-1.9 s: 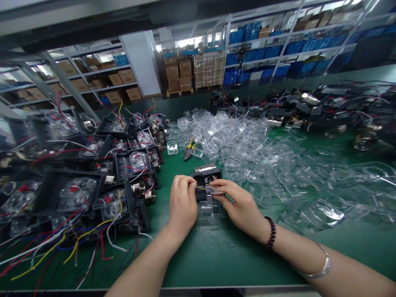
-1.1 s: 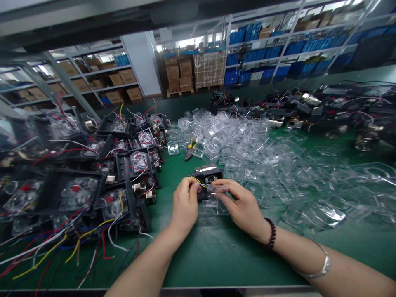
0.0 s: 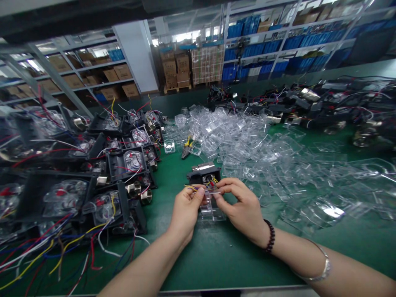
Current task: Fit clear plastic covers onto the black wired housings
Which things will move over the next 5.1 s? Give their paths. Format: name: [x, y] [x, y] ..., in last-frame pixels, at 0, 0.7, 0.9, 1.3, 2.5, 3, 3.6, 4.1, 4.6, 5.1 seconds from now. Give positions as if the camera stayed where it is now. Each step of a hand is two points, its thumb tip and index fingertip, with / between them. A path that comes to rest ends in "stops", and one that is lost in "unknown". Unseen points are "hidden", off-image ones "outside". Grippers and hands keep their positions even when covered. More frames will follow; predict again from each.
clear plastic cover: [211, 205] [210, 206] [211, 207] [212, 207] [207, 200] [210, 200] [208, 197] [212, 199] stops
left hand: [208, 187]/[204, 188] [205, 187]/[204, 187] [208, 188]/[206, 189] [207, 188]/[206, 189] [228, 209]/[210, 187] [229, 212]/[211, 187] [228, 208]/[210, 185] [210, 191]/[214, 188] [204, 191]/[209, 190] [203, 191]/[206, 197]
right hand: [218, 192]/[217, 197] [218, 194]/[215, 197] [219, 194]/[218, 198] [216, 193]/[214, 196] [218, 189]/[216, 193] [216, 192]/[215, 194] [212, 190]/[215, 191] [214, 188]/[214, 180] [215, 189]/[211, 188] [214, 193]/[209, 191]

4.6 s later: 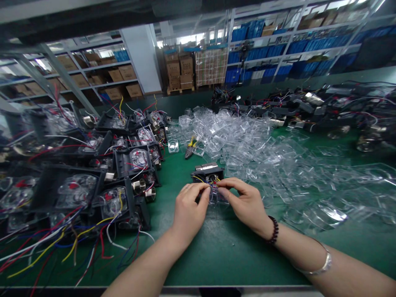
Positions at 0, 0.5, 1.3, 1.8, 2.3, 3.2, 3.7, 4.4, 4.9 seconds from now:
clear plastic cover: [217, 198] [217, 200] [212, 191] [212, 194] [207, 186] [210, 191] stops
left hand: [208, 190]/[212, 189] [206, 190]/[209, 196] [212, 194]/[212, 192] [222, 202]/[206, 174] [203, 191]/[206, 175] [207, 200]/[217, 183] [206, 199]/[215, 181] [205, 195]/[214, 179] [206, 195]/[213, 180]
right hand: [219, 188]/[215, 188] [217, 192]/[212, 190] [227, 192]/[217, 181] [221, 189]/[219, 193] [218, 220]/[209, 220] [223, 224]/[212, 216] [216, 212]/[219, 214] [219, 253]/[217, 248] [210, 208]/[204, 208]

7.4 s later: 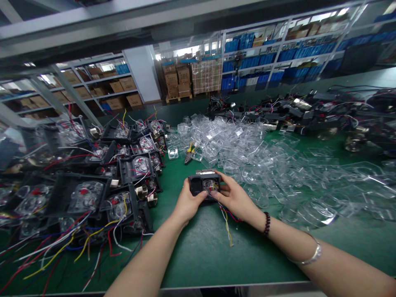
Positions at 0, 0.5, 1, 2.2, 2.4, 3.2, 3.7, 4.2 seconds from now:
black housing with colored wires: [204, 185] [206, 186] [205, 186] [207, 189] [206, 189] outside [37, 166] [28, 185]
clear plastic cover: [210, 186] [212, 186] [211, 186] [211, 186] [210, 187] [24, 164] [53, 160] [44, 174]
left hand: [207, 191]/[198, 178] [210, 193]/[200, 179] [211, 191]/[201, 178] [210, 195]/[199, 180] [212, 197]/[200, 182] outside [3, 164]/[15, 163] [63, 206]/[52, 187]
right hand: [210, 192]/[212, 171] [211, 192]/[212, 171] [212, 193]/[211, 172] [210, 194]/[213, 183] [210, 195]/[213, 182] [209, 196]/[204, 189] [206, 205]/[201, 198] [206, 206]/[201, 202]

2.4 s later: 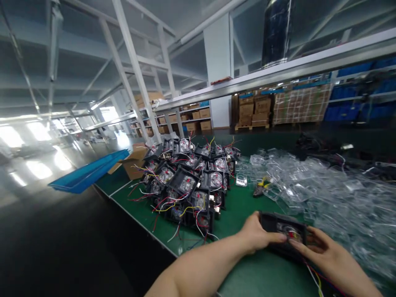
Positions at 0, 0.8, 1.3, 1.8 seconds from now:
black housing with colored wires: [282, 232] [171, 154] [171, 157] [172, 164]
clear plastic cover: [289, 232] [177, 155] [175, 156] [177, 162]
left hand: [291, 243]/[273, 218] [176, 150]/[173, 151] [165, 152]/[166, 153] [179, 181]/[176, 169]
right hand: [288, 237]/[294, 228] [288, 236]/[279, 229] [282, 245]/[274, 236] [281, 245]/[273, 240]

